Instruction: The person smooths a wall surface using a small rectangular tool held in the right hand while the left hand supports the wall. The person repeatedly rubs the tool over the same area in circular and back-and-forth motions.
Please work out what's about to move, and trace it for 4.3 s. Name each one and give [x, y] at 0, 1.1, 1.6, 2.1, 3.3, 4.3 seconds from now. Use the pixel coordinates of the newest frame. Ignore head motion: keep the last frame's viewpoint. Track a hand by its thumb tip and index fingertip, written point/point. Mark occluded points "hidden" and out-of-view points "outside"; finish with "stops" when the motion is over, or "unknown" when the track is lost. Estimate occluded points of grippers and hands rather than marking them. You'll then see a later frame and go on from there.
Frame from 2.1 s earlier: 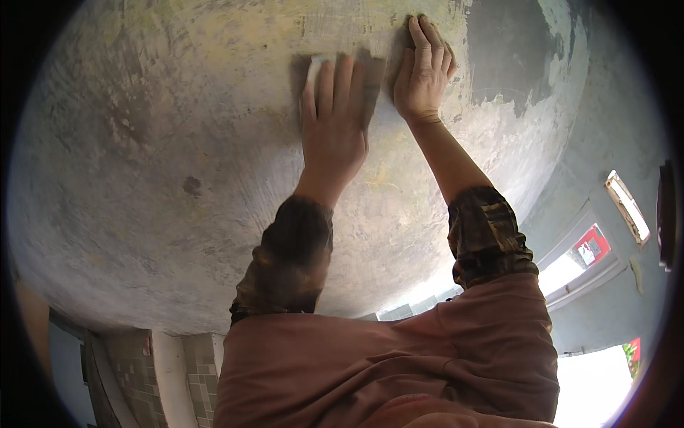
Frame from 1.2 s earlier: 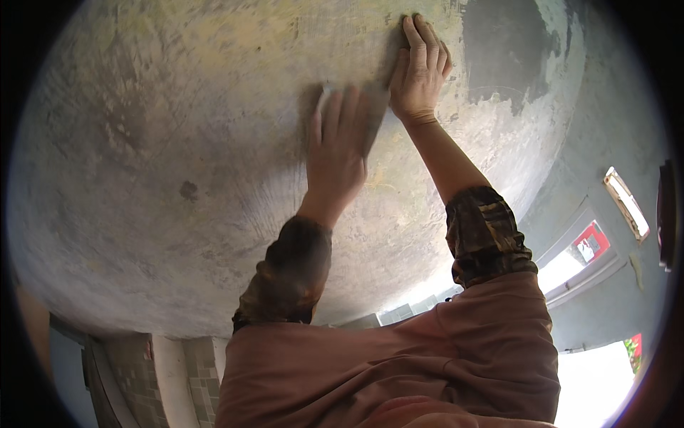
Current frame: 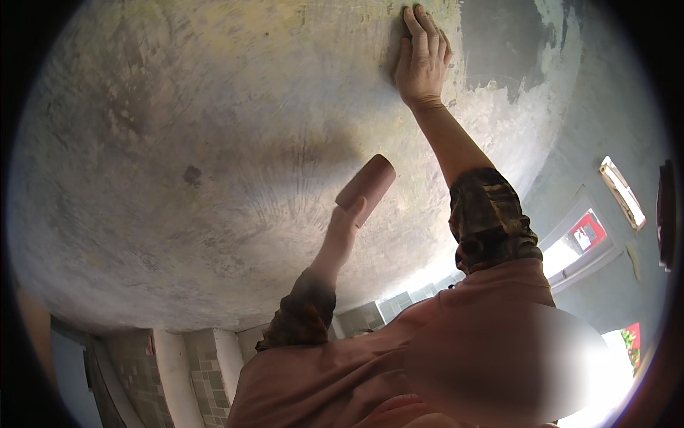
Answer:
folded sandpaper sheet: [367, 188] [394, 194] [372, 110] [387, 72] [412, 75] [420, 108]
left hand: [364, 197]/[366, 176] [344, 198]/[349, 174] [336, 80]/[335, 35] [334, 83]/[337, 39] [375, 56]/[388, 17] [377, 59]/[387, 17]
right hand: [406, 32]/[411, 5] [381, 188]/[390, 167] [350, 127]/[368, 87] [362, 101]/[386, 60] [400, 78]/[413, 49] [408, 113]/[424, 86]

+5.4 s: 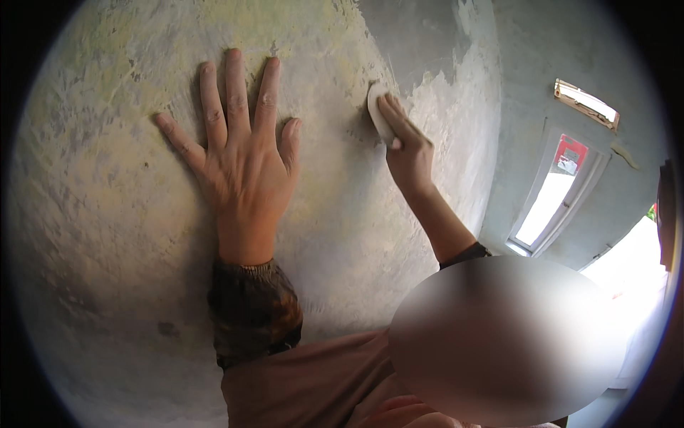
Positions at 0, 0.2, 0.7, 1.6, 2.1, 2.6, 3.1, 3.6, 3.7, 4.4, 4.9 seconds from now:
folded sandpaper sheet: [383, 113] [375, 162] [364, 166] [353, 215] [349, 225] [333, 215] [326, 220] [317, 219] [306, 209] [315, 230] [318, 237]
right hand: [381, 128]/[383, 99] [367, 165]/[372, 135] [354, 176]/[353, 149] [343, 224]/[336, 187] [339, 229]/[329, 205] [328, 233]/[315, 199] [326, 244]/[309, 206] [318, 235]/[304, 213] [313, 230]/[298, 205] [310, 261]/[290, 210] [315, 245]/[296, 218]

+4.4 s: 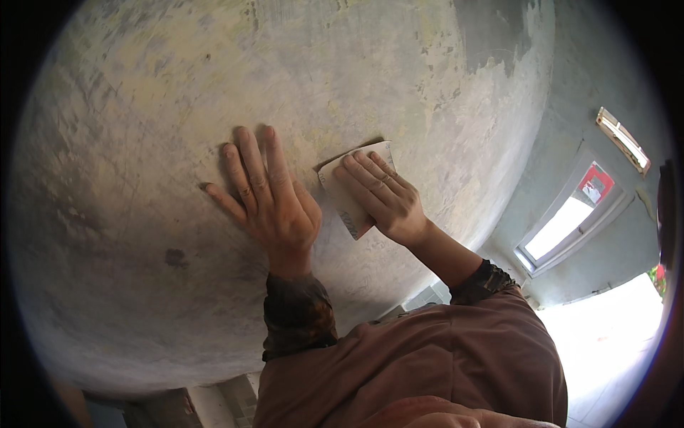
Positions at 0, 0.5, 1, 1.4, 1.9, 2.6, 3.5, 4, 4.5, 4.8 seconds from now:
folded sandpaper sheet: [356, 185] [356, 194] [381, 203] [391, 196] [393, 201] [348, 187] [325, 227] [313, 234] [304, 240] [289, 239]
left hand: [286, 171]/[264, 130] [286, 178]/[262, 133] [287, 175]/[268, 132] [280, 178]/[267, 131] [285, 174]/[274, 131] [312, 234]/[281, 209] [302, 279]/[251, 262] [300, 283]/[249, 265] [296, 287]/[242, 270] [295, 287]/[247, 269]
right hand: [342, 217]/[337, 158] [349, 202]/[338, 168] [376, 194]/[367, 174] [392, 177]/[387, 174] [385, 200]/[384, 174] [349, 202]/[336, 178] [327, 236]/[312, 216] [316, 247]/[302, 225] [306, 254]/[285, 230] [276, 265]/[280, 212]

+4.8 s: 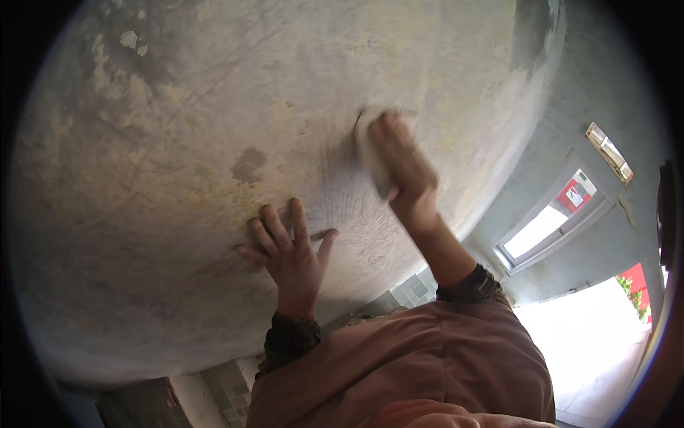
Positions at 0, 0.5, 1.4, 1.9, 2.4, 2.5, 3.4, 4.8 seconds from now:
folded sandpaper sheet: [384, 150] [421, 116] [436, 146] [451, 138] [444, 158] [439, 180] [441, 189] [462, 162]
left hand: [332, 232]/[294, 200] [331, 232]/[291, 198] [357, 208]/[362, 164] [381, 191]/[397, 146] [398, 181]/[413, 133] stops
right hand: [368, 173]/[371, 126] [408, 139]/[413, 106] [429, 159]/[434, 136] [447, 148]/[451, 125] [445, 162]/[448, 139] [438, 175]/[438, 154] [441, 187]/[444, 165] [455, 169]/[461, 147]

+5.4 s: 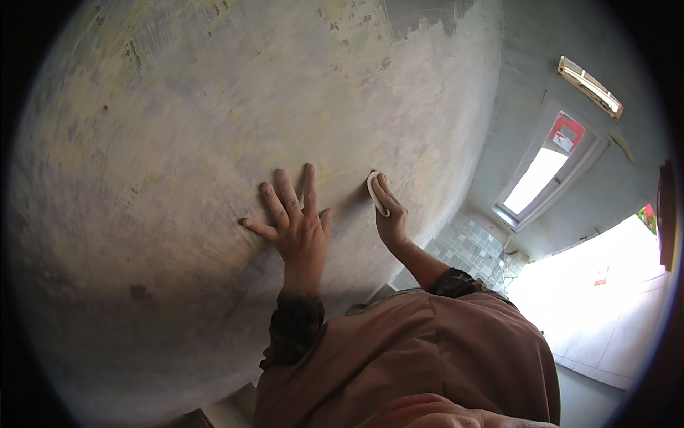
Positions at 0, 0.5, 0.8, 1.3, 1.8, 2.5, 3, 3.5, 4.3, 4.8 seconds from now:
folded sandpaper sheet: [378, 193] [371, 200] [371, 172] [362, 171] [347, 195] [341, 167] [343, 175] [347, 189] [373, 189] [374, 193]
left hand: [325, 211]/[307, 168] [326, 210]/[309, 168] [327, 210]/[308, 168] [327, 210]/[305, 168] [323, 215]/[294, 181] [319, 221]/[284, 190] [323, 221]/[293, 189] stops
right hand: [377, 198]/[373, 178] [372, 202]/[363, 184] [362, 178]/[364, 155] [348, 185]/[349, 157] [344, 204]/[333, 178] [341, 183]/[329, 155] [337, 191]/[326, 164] [336, 204]/[326, 178] [365, 200]/[358, 174] [365, 202]/[354, 178]

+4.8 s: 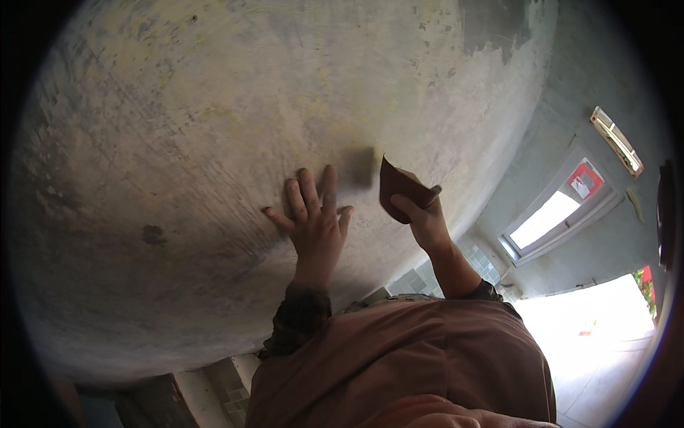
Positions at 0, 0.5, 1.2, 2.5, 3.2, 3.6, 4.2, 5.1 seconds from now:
folded sandpaper sheet: [404, 192] [379, 202] [377, 185] [375, 195] [377, 175] [373, 189] stops
right hand: [394, 198]/[388, 174] [365, 210]/[365, 179] [352, 210]/[360, 166] [350, 205]/[356, 167] [353, 197]/[359, 162] [352, 205]/[356, 174] [353, 207]/[354, 176] [356, 211]/[358, 179]

